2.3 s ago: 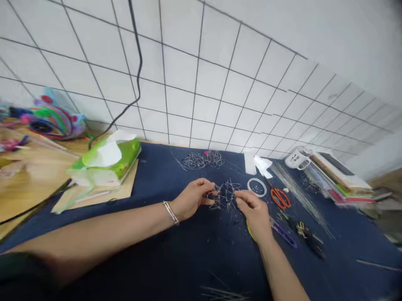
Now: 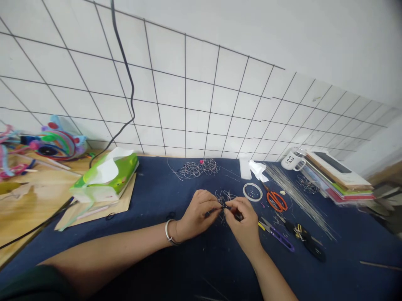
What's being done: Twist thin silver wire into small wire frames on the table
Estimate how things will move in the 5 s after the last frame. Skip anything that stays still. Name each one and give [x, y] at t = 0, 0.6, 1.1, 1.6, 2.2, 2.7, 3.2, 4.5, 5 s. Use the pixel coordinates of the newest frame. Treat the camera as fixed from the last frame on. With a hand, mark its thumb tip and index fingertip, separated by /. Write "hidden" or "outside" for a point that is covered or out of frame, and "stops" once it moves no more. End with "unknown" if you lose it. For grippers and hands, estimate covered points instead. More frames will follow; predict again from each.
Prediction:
looped silver wire frame: [222, 207] [218, 217] [217, 219] [214, 225] [212, 226] [209, 228] [209, 225] [206, 228] [209, 230]
left hand: [219, 210]/[223, 208] [218, 210]/[223, 208] [218, 211]/[222, 213] [220, 210]/[219, 216] [220, 212]/[220, 218] [217, 213]/[219, 219] [218, 211]/[219, 217] [217, 218]/[216, 224] [219, 212]/[218, 217]
right hand: [229, 210]/[227, 205] [229, 210]/[224, 209] [229, 212]/[224, 210] [230, 210]/[228, 211] [227, 215]/[224, 213] [230, 214]/[226, 216] stops

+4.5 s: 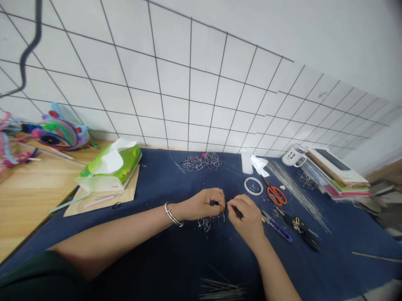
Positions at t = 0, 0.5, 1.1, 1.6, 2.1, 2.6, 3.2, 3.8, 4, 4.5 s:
looped silver wire frame: [212, 218] [214, 220] [214, 218] [214, 217] [219, 210] [221, 207] [220, 211] [218, 213] stops
left hand: [222, 208]/[221, 215] [224, 203]/[223, 208] [224, 206]/[222, 213] [221, 208]/[222, 213] [224, 202]/[224, 206] [223, 203]/[226, 207] [222, 207]/[224, 211] [223, 201]/[221, 206] [226, 200]/[223, 207] [227, 208]/[224, 214]

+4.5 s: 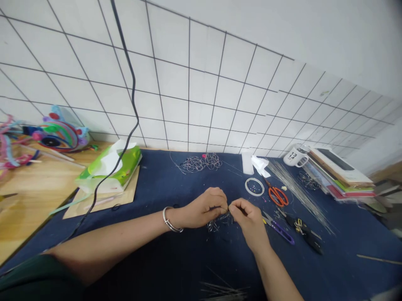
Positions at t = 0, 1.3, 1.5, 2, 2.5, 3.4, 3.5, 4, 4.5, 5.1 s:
looped silver wire frame: [219, 218] [221, 208] [221, 211] [219, 219] [218, 214] [217, 217] [217, 216] [217, 218] [214, 220] [212, 222]
left hand: [227, 210]/[224, 216] [222, 208]/[225, 211] [222, 210]/[226, 213] [224, 210]/[223, 216] [224, 202]/[223, 207] [222, 207]/[223, 213] [222, 206]/[222, 212] [222, 208]/[223, 213] [224, 208]/[223, 213] [223, 205]/[221, 211]
right hand: [232, 207]/[231, 213] [233, 212]/[229, 208] [234, 213]/[231, 212] [230, 214]/[230, 221] [231, 215]/[230, 219] [235, 208]/[231, 206] [235, 209]/[231, 204] [230, 212]/[226, 208] [234, 209]/[231, 208] [230, 212]/[228, 213]

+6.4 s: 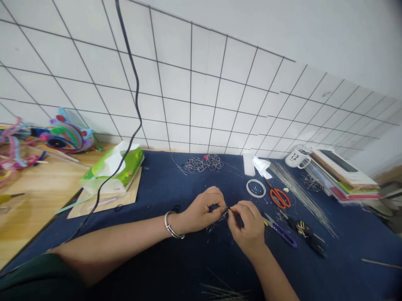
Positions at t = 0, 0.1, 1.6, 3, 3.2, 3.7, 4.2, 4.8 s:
right hand: [234, 213]/[231, 213] [234, 213]/[231, 215] [232, 214]/[229, 210] [241, 204]/[239, 209] [237, 205]/[235, 201] [232, 211]/[227, 213] [246, 205]/[242, 204] [230, 225]/[225, 229]

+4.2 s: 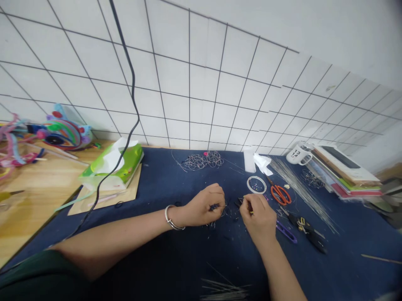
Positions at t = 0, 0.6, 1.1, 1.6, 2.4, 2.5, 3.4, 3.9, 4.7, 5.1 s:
looped silver wire frame: [223, 212] [221, 212] [223, 212] [222, 215] [216, 229] [216, 230] [211, 227] [211, 226] [220, 198] [224, 196]
left hand: [219, 207]/[220, 213] [221, 203]/[220, 208] [221, 203]/[221, 208] [222, 205]/[224, 210] [229, 210]/[228, 214] [229, 211]/[227, 216] [226, 213]/[224, 217] [219, 203]/[217, 211] [217, 189]/[218, 190] [217, 198]/[219, 198]
right hand: [246, 202]/[243, 201] [230, 222]/[225, 226] [236, 208]/[231, 203] [236, 207]/[229, 205] [240, 202]/[237, 209] [239, 202]/[237, 208] [227, 215]/[238, 226] [246, 205]/[256, 216] [225, 209]/[220, 209] [234, 199]/[231, 204]

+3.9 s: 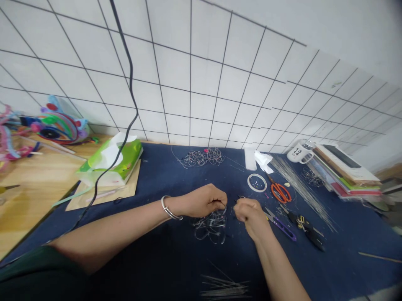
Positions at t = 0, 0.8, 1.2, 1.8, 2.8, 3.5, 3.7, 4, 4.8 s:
looped silver wire frame: [211, 225] [221, 196] [225, 195] [225, 194] [226, 196] [226, 194] [226, 194] [227, 195] [230, 198]
left hand: [220, 202]/[217, 209] [218, 188]/[219, 189] [218, 197]/[220, 196] [217, 206]/[223, 208] [214, 181]/[213, 186] [213, 179]/[214, 184] [215, 182]/[216, 185] [219, 188]/[218, 191] [219, 195]/[219, 198]
right hand: [247, 204]/[257, 215] [226, 207]/[221, 208] [235, 198]/[232, 203] [233, 194]/[234, 199] [237, 197]/[238, 200] [232, 199]/[233, 203] [230, 199]/[230, 202] [228, 199]/[227, 202] [227, 201]/[227, 205]

